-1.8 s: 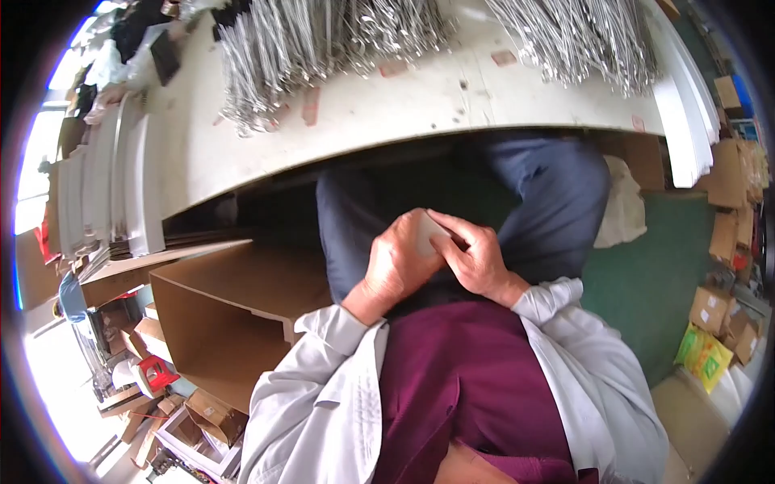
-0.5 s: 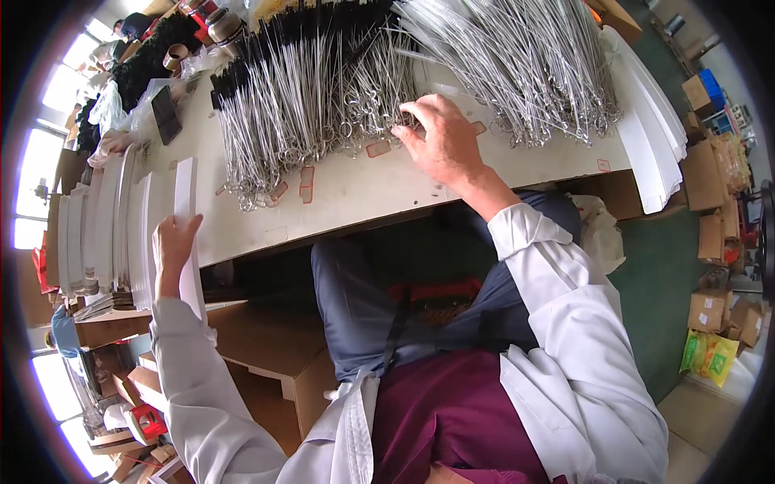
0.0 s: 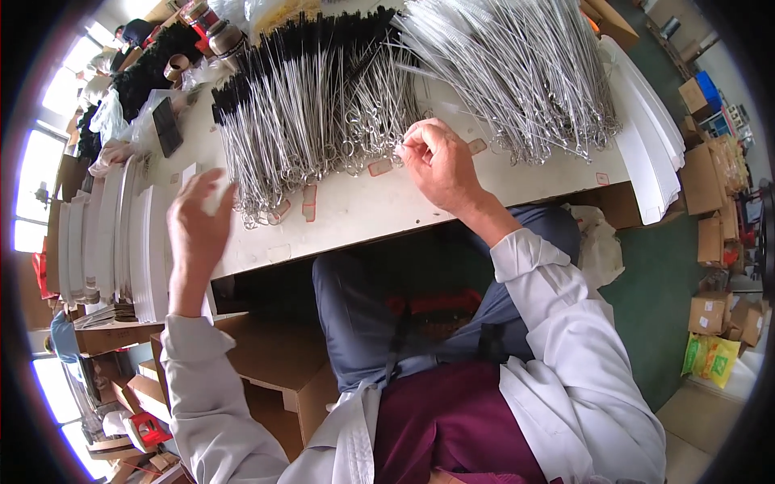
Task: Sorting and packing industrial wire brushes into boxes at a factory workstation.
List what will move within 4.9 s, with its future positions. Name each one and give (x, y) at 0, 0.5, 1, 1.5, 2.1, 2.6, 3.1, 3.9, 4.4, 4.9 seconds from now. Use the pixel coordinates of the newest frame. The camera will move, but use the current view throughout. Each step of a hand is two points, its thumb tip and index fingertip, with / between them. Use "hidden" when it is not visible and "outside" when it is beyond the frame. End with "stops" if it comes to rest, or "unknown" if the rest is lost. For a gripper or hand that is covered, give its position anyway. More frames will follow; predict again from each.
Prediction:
bunch of black-bristled wire brushes: hidden hidden hidden (393, 103) (409, 178) (404, 249) (408, 256) (535, 224) (606, 178) (599, 126)
left hand: (229, 187)/(219, 171) (378, 128)/(367, 128) (361, 138)/(360, 142) (383, 131)/(378, 104) (399, 139)/(387, 107) (390, 133)/(383, 105) (421, 260)/(435, 273) (467, 296)/(464, 293) (557, 152)/(564, 143) (588, 97)/(601, 95)
right hand: (402, 149)/(412, 149) (398, 152)/(400, 142) (394, 128)/(399, 121) (415, 133)/(411, 130) (410, 244)/(427, 242) (418, 360)/(434, 359) (413, 373)/(430, 368) (533, 234)/(501, 235) (607, 168)/(587, 169) (604, 99)/(581, 102)

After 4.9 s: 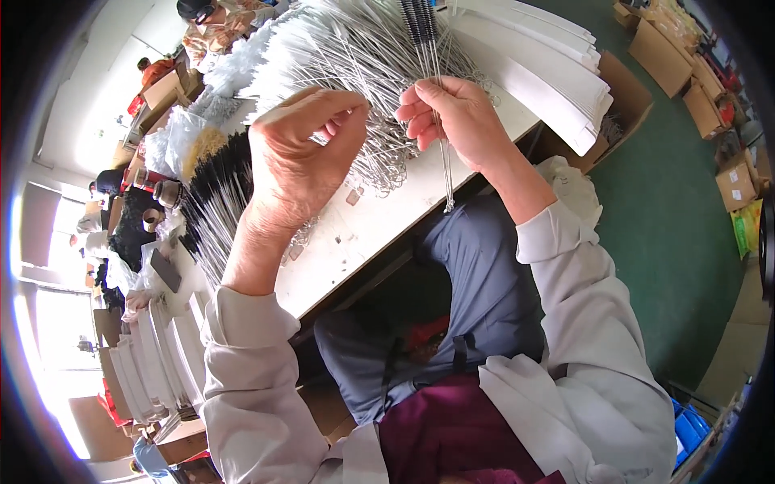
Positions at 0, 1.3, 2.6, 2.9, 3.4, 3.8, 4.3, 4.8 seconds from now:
bunch of black-bristled wire brushes: (436, 106) (377, 128) (293, 285) (299, 286) (298, 269) (290, 277) (313, 277) (324, 276)
ring of white-bristled wire brushes: (361, 97) (241, 274) (298, 314) (306, 319) (287, 339) (290, 318) (303, 315) (296, 327)
left hand: (355, 118)/(363, 105) (93, 238)/(110, 230) (215, 292)/(231, 284) (225, 291)/(241, 287) (226, 291)/(244, 298) (250, 294)/(261, 306) (260, 312)/(263, 315) (249, 327)/(253, 329)
right hand: (419, 79)/(404, 100) (347, 111)/(342, 130) (291, 291)/(297, 313) (298, 296)/(307, 317) (297, 284)/(305, 288) (290, 294)/(294, 312) (308, 293)/(320, 310) (323, 289)/(337, 303)

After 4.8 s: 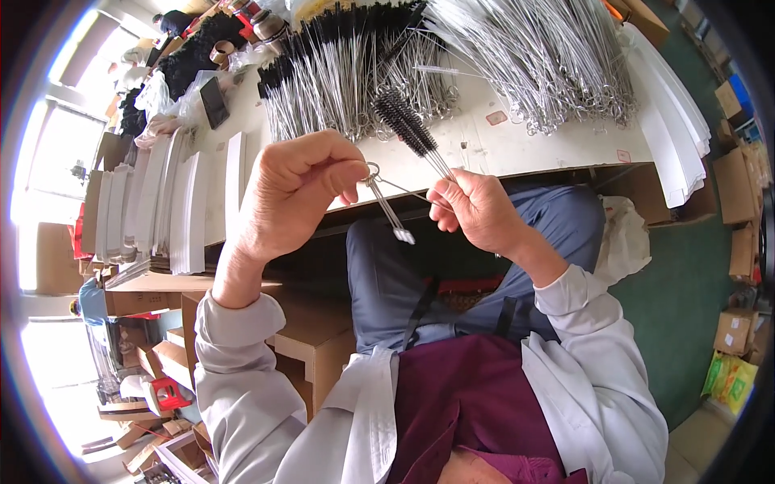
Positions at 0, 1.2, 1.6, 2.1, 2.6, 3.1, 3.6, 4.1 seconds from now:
long white cardboard box: (235, 194) (235, 194) (235, 194) (222, 208) (225, 208) (237, 227) (235, 229) (245, 231)
bunch of black-bristled wire brushes: (441, 169) (419, 208) (422, 205) (407, 215) (392, 245) (394, 254) (395, 256) (396, 265)
ring of white-bristled wire brushes: (397, 203) (411, 208) (420, 208) (405, 218) (389, 248) (392, 257) (394, 260) (395, 268)
left hand: (363, 169)/(361, 176) (373, 190)/(379, 181) (251, 210)/(222, 215) (238, 222)/(245, 223) (266, 194)/(268, 181) (269, 206)/(278, 194) (275, 208)/(283, 198) (290, 213)/(296, 207)
right hand: (435, 181)/(435, 204) (427, 216)/(415, 235) (435, 198)/(423, 225) (416, 218)/(412, 234) (400, 252)/(402, 250) (403, 263)/(409, 259) (408, 267)/(413, 261) (410, 276)/(418, 273)

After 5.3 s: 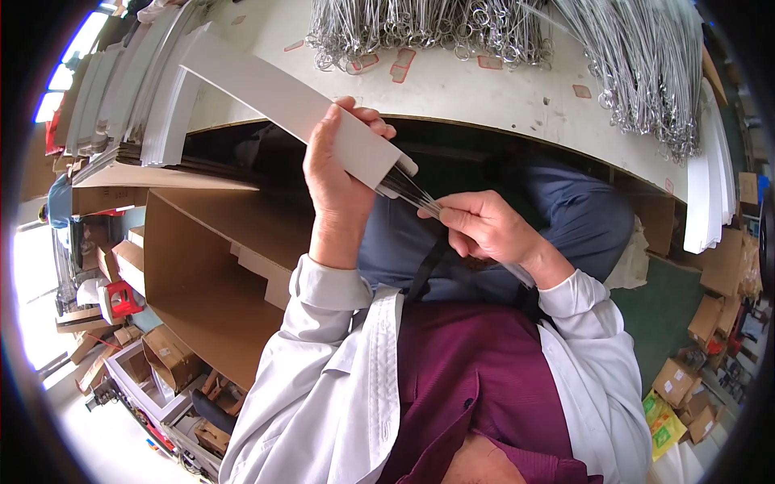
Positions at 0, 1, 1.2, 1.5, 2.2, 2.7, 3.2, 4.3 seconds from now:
long white cardboard box: (294, 106) (341, 115) (371, 134) (354, 194) (452, 215) (462, 232) stops
ring of white-bristled wire brushes: (424, 206) hidden hidden hidden (471, 186) (479, 208) (471, 210) hidden
left hand: (333, 110)/(354, 103) (414, 145)/(446, 146) (451, 197)/(457, 191) (454, 225)/(462, 171) (444, 232)/(438, 205) (455, 241)/(451, 200) (450, 247)/(448, 203) (457, 248)/(458, 210)
right hand: (440, 211)/(421, 216) (435, 157)/(444, 169) (467, 162)/(482, 175) (456, 192)/(473, 189) (489, 201)/(488, 198) (491, 211)/(488, 209) (486, 213)/(483, 212) (480, 227)/(468, 220)

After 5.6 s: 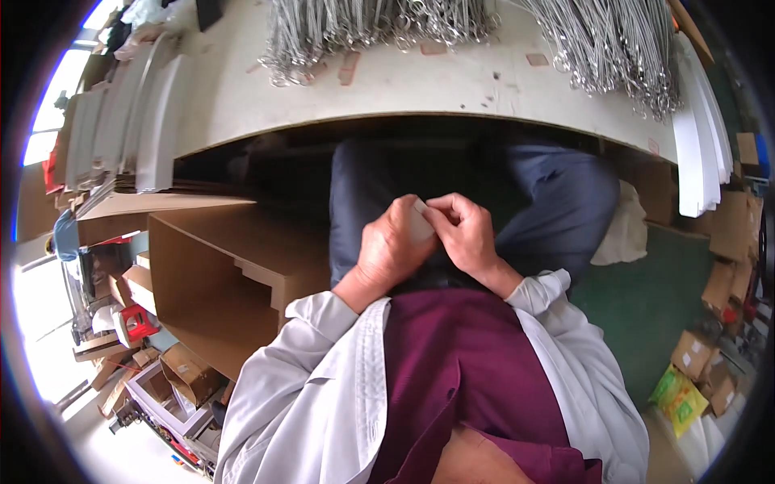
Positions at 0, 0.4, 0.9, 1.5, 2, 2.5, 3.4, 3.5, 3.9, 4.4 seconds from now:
long white cardboard box: (419, 221) (430, 230) (426, 232) (421, 231) (418, 222) (272, 197) (197, 76) (233, 50) stops
left hand: (432, 226)/(415, 198) (435, 242)/(421, 209) (435, 243)/(422, 209) (432, 240)/(418, 206) (429, 231)/(414, 202) (299, 201)/(292, 187) (191, 107)/(178, 93) (218, 113)/(207, 96) (361, 126)/(366, 93) (396, 125)/(405, 94)
right hand: (429, 210)/(431, 209) (442, 211)/(442, 217) (434, 220)/(432, 203) (425, 233)/(426, 201) (427, 226)/(424, 200) (451, 149)/(448, 129) (545, 139)/(551, 134) (628, 158)/(640, 153) (675, 181)/(697, 171) (701, 211)/(719, 205)

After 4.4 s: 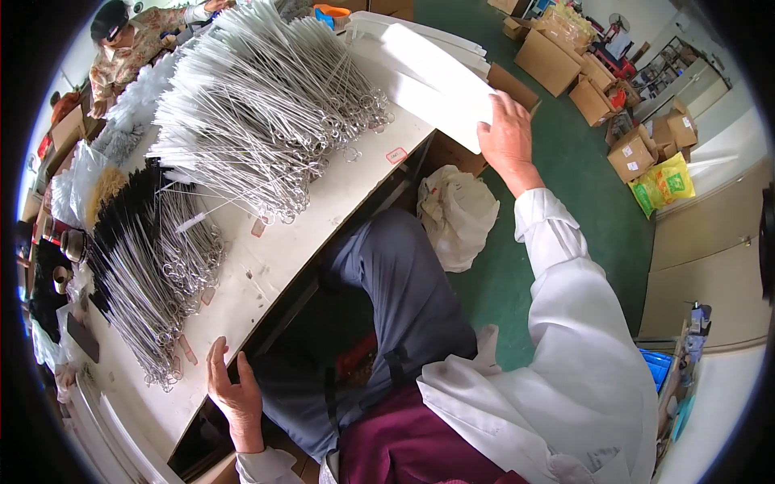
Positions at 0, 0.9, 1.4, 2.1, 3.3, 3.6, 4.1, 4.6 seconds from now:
flat white cardboard box blank: (442, 82) (236, 364) (248, 357) (249, 376) (251, 373) (251, 360) (225, 340) (231, 335)
left hand: (235, 359)/(218, 338) (293, 343)/(263, 292) (279, 340)/(249, 305) (285, 352)/(260, 320) (284, 361)/(256, 329) (270, 367)/(241, 336) (241, 356)/(209, 332) (253, 344)/(217, 326)
right hand: (485, 121)/(491, 95) (318, 326)/(286, 304) (308, 314)/(295, 285) (296, 314)/(299, 318) (301, 344)/(272, 313) (290, 341)/(259, 313) (268, 313)/(239, 291) (273, 322)/(240, 290)

